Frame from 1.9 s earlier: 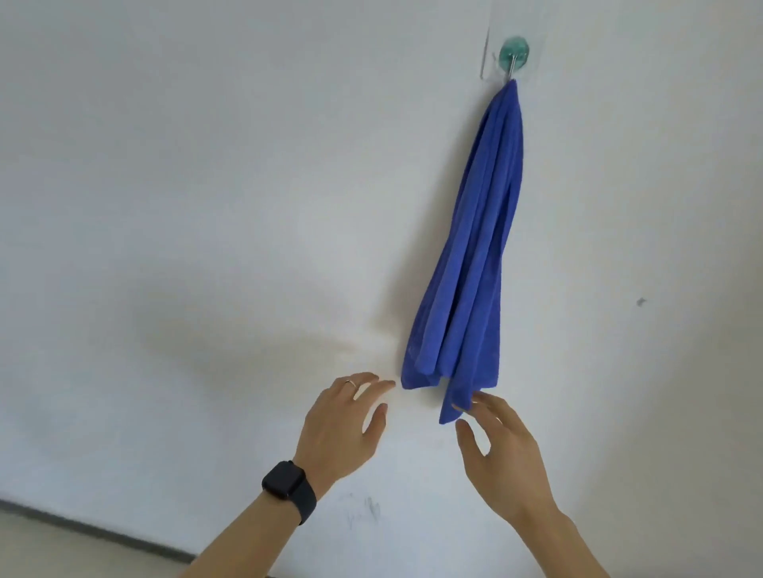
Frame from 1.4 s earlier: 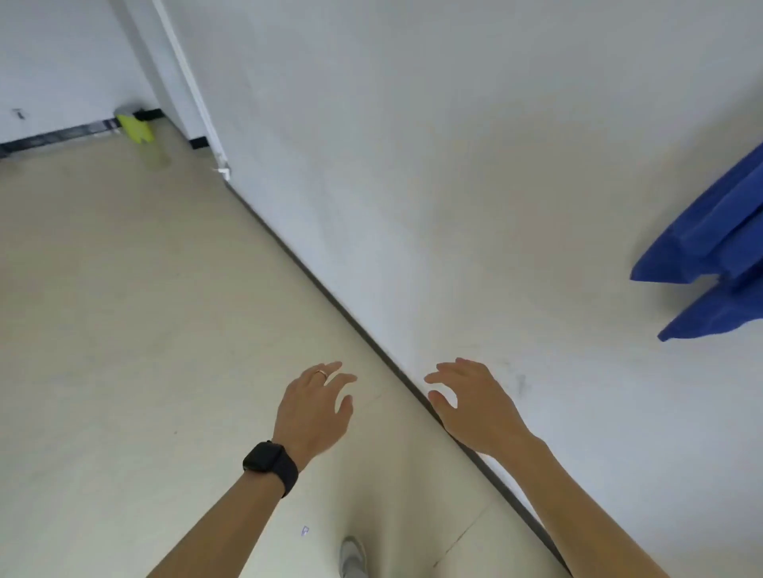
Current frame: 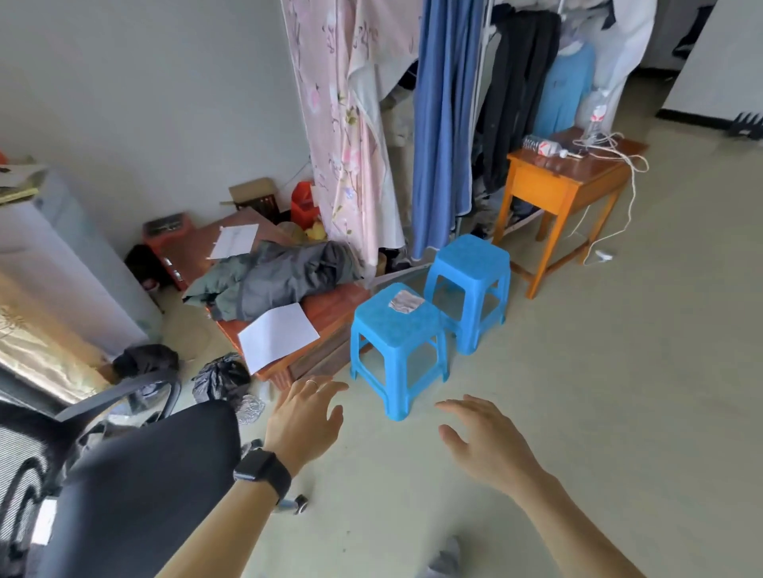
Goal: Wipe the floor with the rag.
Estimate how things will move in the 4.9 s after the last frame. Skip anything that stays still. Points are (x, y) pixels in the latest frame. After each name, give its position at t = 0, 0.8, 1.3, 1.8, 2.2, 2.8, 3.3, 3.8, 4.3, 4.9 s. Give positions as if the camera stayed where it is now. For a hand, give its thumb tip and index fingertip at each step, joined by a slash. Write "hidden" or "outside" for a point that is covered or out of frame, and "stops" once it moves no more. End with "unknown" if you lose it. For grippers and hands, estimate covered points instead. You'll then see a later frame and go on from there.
small grey rag: (407, 303) (407, 303) (407, 303) (447, 300) (593, 314) outside outside outside outside outside
left hand: (338, 402)/(345, 380) (387, 296)/(390, 290) (399, 320)/(403, 313) (443, 293)/(445, 292) (584, 296)/(594, 301) outside outside outside outside outside
right hand: (446, 423)/(437, 398) (413, 303)/(419, 302) (393, 339)/(406, 325) (449, 298)/(463, 302) (609, 304)/(597, 306) outside outside outside outside outside

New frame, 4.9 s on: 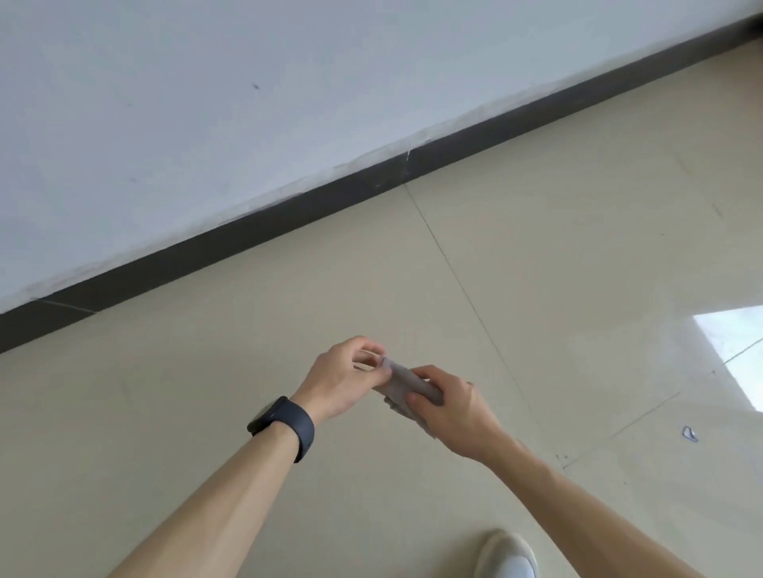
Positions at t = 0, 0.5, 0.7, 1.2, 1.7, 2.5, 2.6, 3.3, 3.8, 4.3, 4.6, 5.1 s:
small grey rag: (409, 391) (538, 224) (557, 208) (569, 149) (573, 142) (505, 186) (547, 167) (565, 194) (542, 235) (579, 266) (601, 288) (605, 323)
left hand: (390, 368)/(387, 352) (462, 266)/(445, 224) (476, 270)/(449, 228) (473, 272)/(444, 231) (476, 268)/(445, 228) (475, 270)/(446, 228) (472, 273)/(446, 229) (458, 265)/(443, 231) stops
right hand: (415, 396)/(404, 384) (546, 234)/(537, 217) (560, 222)/(559, 197) (549, 161)/(565, 146) (559, 152)/(573, 138) (501, 205)/(498, 183) (540, 179)/(543, 161) (553, 214)/(562, 194) (545, 255)/(540, 231) (577, 284)/(577, 259) (590, 309)/(598, 284) (589, 339)/(602, 317)

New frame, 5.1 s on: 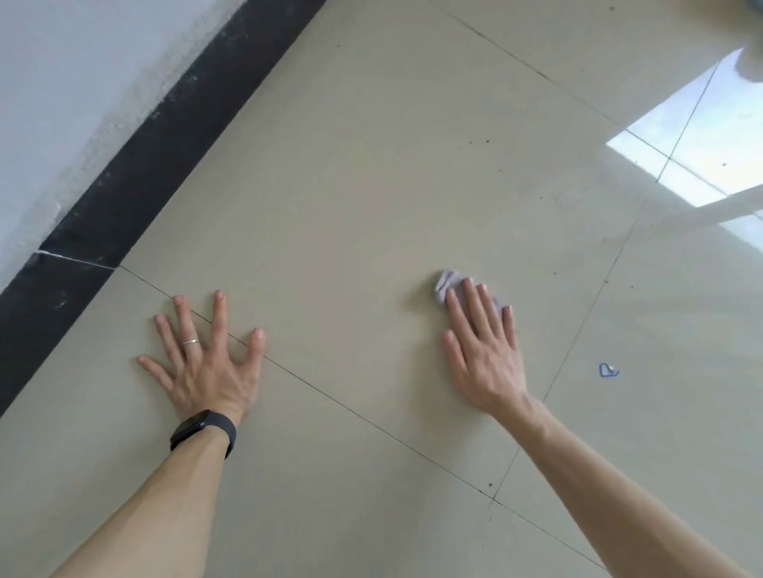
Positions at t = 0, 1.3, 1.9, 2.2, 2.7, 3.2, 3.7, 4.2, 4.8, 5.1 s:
small grey rag: (465, 296) (334, 218) (212, 197) (188, 222) (327, 391) (381, 378) (436, 415) (424, 480) (297, 413) (298, 274)
left hand: (259, 335)/(217, 297) (254, 334)/(210, 295) (257, 333)/(211, 297) (258, 333)/(211, 296) (258, 335)/(213, 297) (257, 334)/(213, 296) (333, 434)/(305, 396) (339, 460)/(306, 415) (224, 504)/(183, 469) (145, 550)/(83, 536)
right hand: (453, 332)/(457, 292) (327, 255)/(330, 214) (225, 222)/(205, 190) (204, 250)/(181, 222) (349, 418)/(313, 396) (401, 404)/(374, 373) (444, 454)/(427, 414) (440, 525)/(419, 480) (314, 459)/(294, 416) (292, 311)/(296, 266)

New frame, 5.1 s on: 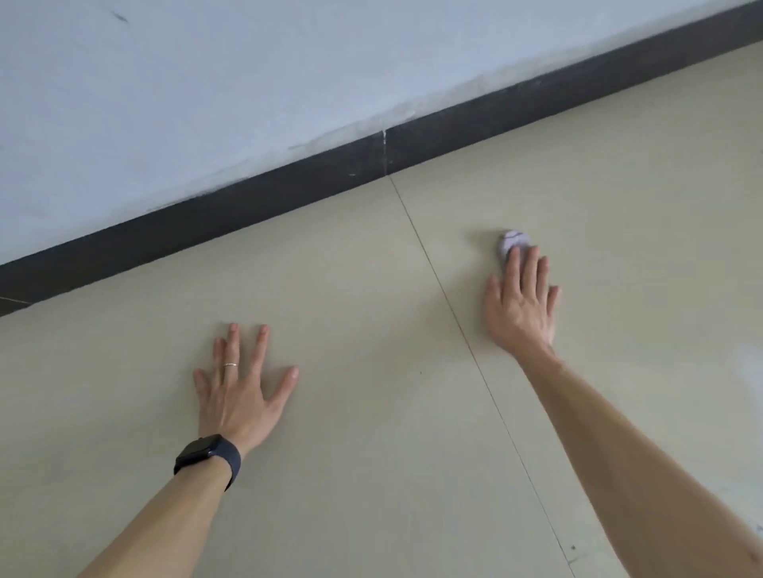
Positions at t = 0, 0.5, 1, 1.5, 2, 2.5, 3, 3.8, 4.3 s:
small grey rag: (519, 256) (422, 189) (385, 192) (399, 349) (455, 382) (439, 427) (586, 489) (374, 548) (372, 518)
left hand: (290, 368)/(260, 328) (258, 359)/(222, 325) (256, 358)/(222, 325) (264, 358)/(224, 323) (269, 360)/(227, 323) (298, 486)/(286, 427) (293, 521)/(294, 455) (241, 509)/(264, 452) (210, 507)/(233, 456)
right hand: (496, 280)/(517, 251) (408, 213)/(424, 184) (376, 215)/(386, 186) (405, 382)/(392, 343) (455, 420)/(452, 374) (426, 465)/(434, 415) (557, 504)/(585, 475) outside/(375, 521) (330, 533)/(381, 497)

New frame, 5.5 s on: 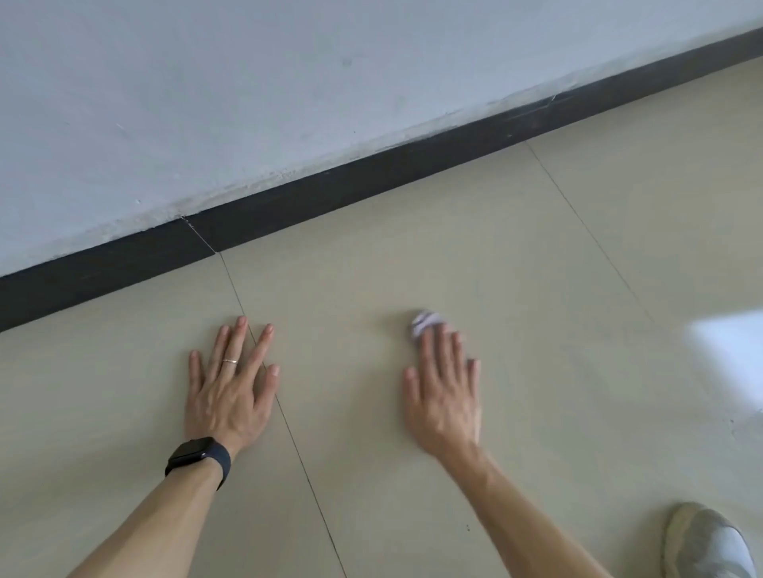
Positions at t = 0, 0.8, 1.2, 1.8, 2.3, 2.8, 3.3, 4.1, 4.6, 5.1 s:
small grey rag: (434, 336) (436, 249) (346, 269) (282, 267) (372, 320) (482, 368) (558, 447) (404, 529) (446, 458) (402, 383)
left hand: (268, 367)/(263, 329) (263, 365)/(261, 329) (266, 368)/(262, 327) (266, 369)/(265, 328) (267, 369)/(265, 330) (269, 373)/(267, 333) (335, 488)/(344, 435) (227, 503)/(230, 447) (213, 509)/(214, 458) (169, 472)/(159, 426)
right hand: (415, 368)/(433, 331) (422, 273)/(440, 242) (351, 293)/(345, 260) (284, 302)/(275, 265) (363, 367)/(373, 319) (456, 397)/(482, 360) (536, 462)/(559, 433) (378, 573)/(412, 514) (429, 483)/(470, 450) (389, 407)/(421, 373)

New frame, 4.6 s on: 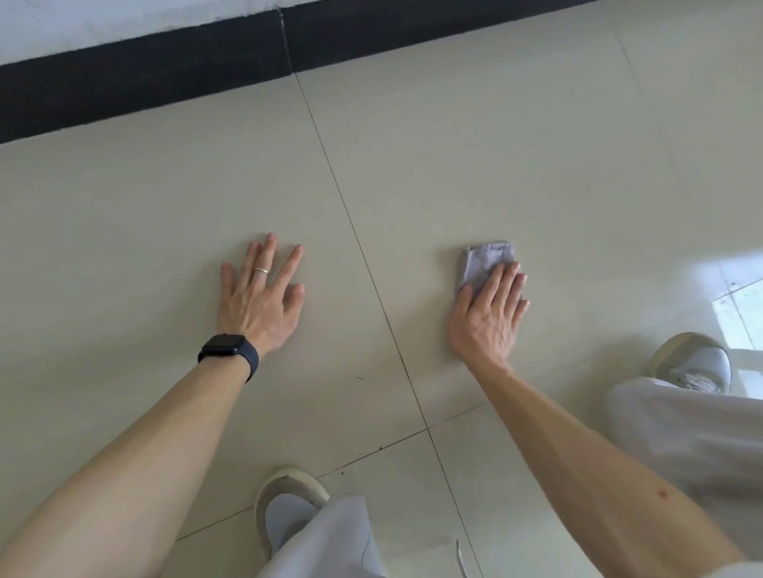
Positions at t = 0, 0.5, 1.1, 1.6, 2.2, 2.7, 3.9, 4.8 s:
small grey rag: (486, 273) (455, 210) (401, 115) (392, 80) (397, 68) (386, 114) (347, 278) (218, 301)
left hand: (294, 286)/(293, 249) (258, 252)/(246, 219) (235, 239)/(217, 202) (237, 240)/(217, 202) (235, 237)/(220, 205) (236, 241)/(217, 202) (200, 363)/(172, 330) (133, 386)/(92, 360)
right hand: (469, 290)/(507, 270) (443, 227)/(472, 205) (387, 131)/(415, 109) (377, 96)/(407, 77) (371, 75)/(410, 74) (389, 136)/(392, 106) (345, 304)/(352, 264) (233, 317)/(215, 283)

